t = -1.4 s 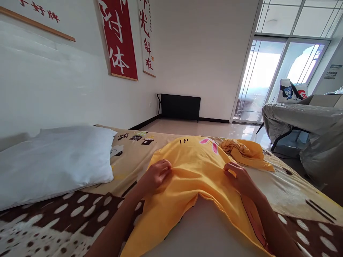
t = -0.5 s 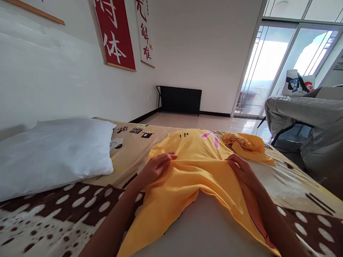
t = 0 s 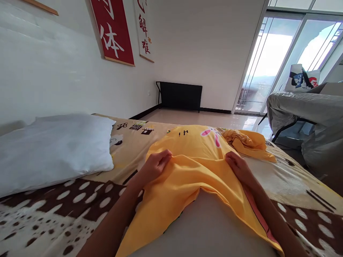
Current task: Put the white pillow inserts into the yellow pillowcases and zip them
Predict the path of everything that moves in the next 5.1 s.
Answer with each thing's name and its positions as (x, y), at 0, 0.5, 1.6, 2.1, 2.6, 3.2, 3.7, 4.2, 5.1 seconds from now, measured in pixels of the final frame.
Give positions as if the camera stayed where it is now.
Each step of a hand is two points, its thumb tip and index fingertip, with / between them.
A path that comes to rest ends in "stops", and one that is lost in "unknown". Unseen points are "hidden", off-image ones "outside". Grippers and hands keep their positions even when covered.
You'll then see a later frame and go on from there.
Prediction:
yellow pillowcase with carrot print: (194, 166) (193, 166) (193, 161) (196, 153) (194, 152) (196, 148) (195, 147) (196, 147) (190, 147)
white pillow insert with navy patch: (204, 227) (204, 227) (204, 227) (204, 227) (204, 227) (204, 227) (204, 227) (204, 227) (196, 218)
left hand: (170, 157)/(170, 161) (169, 164)/(165, 173) (145, 175)/(147, 184) (135, 172)/(137, 174) (143, 144)/(141, 146) (149, 145)/(143, 130) (155, 149)/(155, 155) (165, 159)/(158, 168) (194, 184)/(198, 184)
right hand: (226, 159)/(226, 162) (224, 168)/(226, 173) (245, 195)/(239, 200) (266, 158)/(262, 155) (251, 153)/(253, 160) (260, 148)/(263, 137) (238, 158)/(234, 161) (236, 161)/(235, 163) (202, 182)/(195, 173)

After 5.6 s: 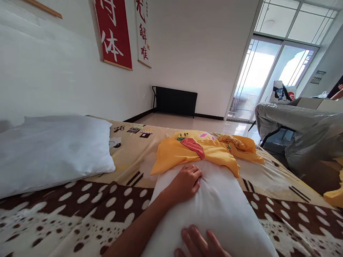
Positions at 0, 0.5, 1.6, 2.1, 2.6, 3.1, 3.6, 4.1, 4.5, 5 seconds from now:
white pillow insert with navy patch: (206, 207) (212, 185) (219, 191) (218, 190) (221, 193) (217, 183) (183, 169) (203, 175) stops

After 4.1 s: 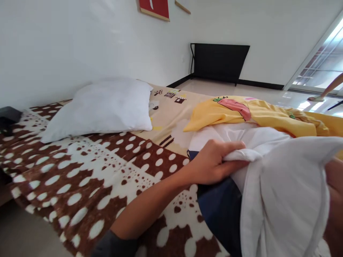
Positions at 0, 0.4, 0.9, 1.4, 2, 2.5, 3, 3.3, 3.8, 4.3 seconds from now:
white pillow insert with navy patch: (268, 182) (261, 180) (251, 174) (245, 180) hidden (271, 160) (253, 174) (249, 177) (256, 180) (262, 182)
left hand: (248, 161)/(246, 164) (231, 160)/(239, 170) (266, 198)/(249, 194) (258, 180)/(241, 185) unknown
right hand: (291, 167)/(287, 174) (288, 177)/(300, 196) (268, 189)/(257, 187) (258, 181)/(256, 182) unknown

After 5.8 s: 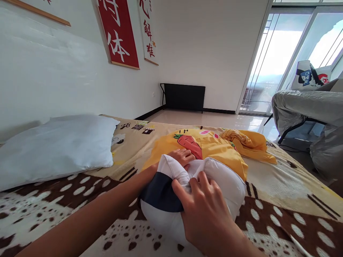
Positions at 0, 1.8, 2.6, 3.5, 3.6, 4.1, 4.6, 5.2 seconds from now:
yellow pillowcase with carrot print: (198, 146) (198, 146) (192, 143) (189, 144) (190, 148) (187, 147) (195, 142) (208, 127)
white pillow insert with navy patch: (193, 193) (190, 195) (196, 187) (198, 197) (202, 204) (217, 200) (231, 194) (246, 191)
right hand: (189, 208)/(176, 186) (202, 184)/(184, 168) (209, 169)/(196, 157) (205, 175)/(191, 167) (188, 192)/(178, 179) (169, 197)/(170, 171) (201, 174)/(203, 157) (229, 163)/(233, 147)

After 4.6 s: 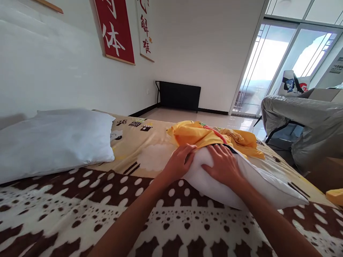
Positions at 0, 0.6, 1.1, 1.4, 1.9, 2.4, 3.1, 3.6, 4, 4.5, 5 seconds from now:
yellow pillowcase with carrot print: (203, 136) (211, 124) (217, 124) (221, 126) (231, 123) (244, 124) (243, 126) (238, 128) (218, 136) (221, 140) (207, 126)
white pillow insert with navy patch: (230, 178) (242, 175) (254, 177) (257, 177) (260, 178) (271, 178) (274, 178) (262, 177) (253, 177) (267, 188) (245, 163)
left hand: (192, 154)/(197, 151) (202, 139)/(203, 137) (210, 136)/(211, 137) (221, 144)/(222, 148) (216, 135)/(219, 136) (226, 138)/(229, 143) (230, 141)/(233, 142) (238, 145)/(241, 146) (236, 140)/(237, 143) (253, 173)/(253, 170) (225, 134)/(226, 131)
right hand: (205, 164)/(206, 150) (229, 154)/(232, 141) (214, 162)/(218, 145) (226, 150)/(233, 146) (236, 152)/(246, 143) (231, 160)/(230, 147) (258, 166)/(253, 156) (260, 168)/(270, 147) (240, 183)/(239, 153) (228, 174)/(223, 170) (246, 170)/(248, 150)

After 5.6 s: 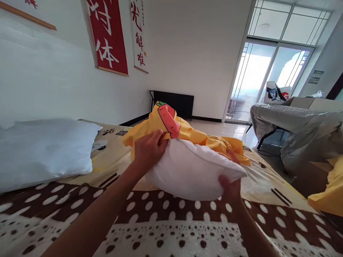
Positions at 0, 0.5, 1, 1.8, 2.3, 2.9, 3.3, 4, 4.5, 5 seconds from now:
yellow pillowcase with carrot print: (169, 130) (144, 164) (133, 137) (197, 142) (230, 144) (213, 141) (210, 138) (206, 136) (193, 137) (185, 142)
white pillow insert with navy patch: (193, 170) (145, 220) hidden (186, 190) (174, 192) (158, 194) (153, 191) (147, 196) (172, 190) (192, 183)
left hand: (162, 139)/(161, 138) (102, 199)/(104, 201) (67, 228)/(83, 222) unknown
right hand: (221, 172)/(231, 150) (161, 220)/(157, 209) unknown

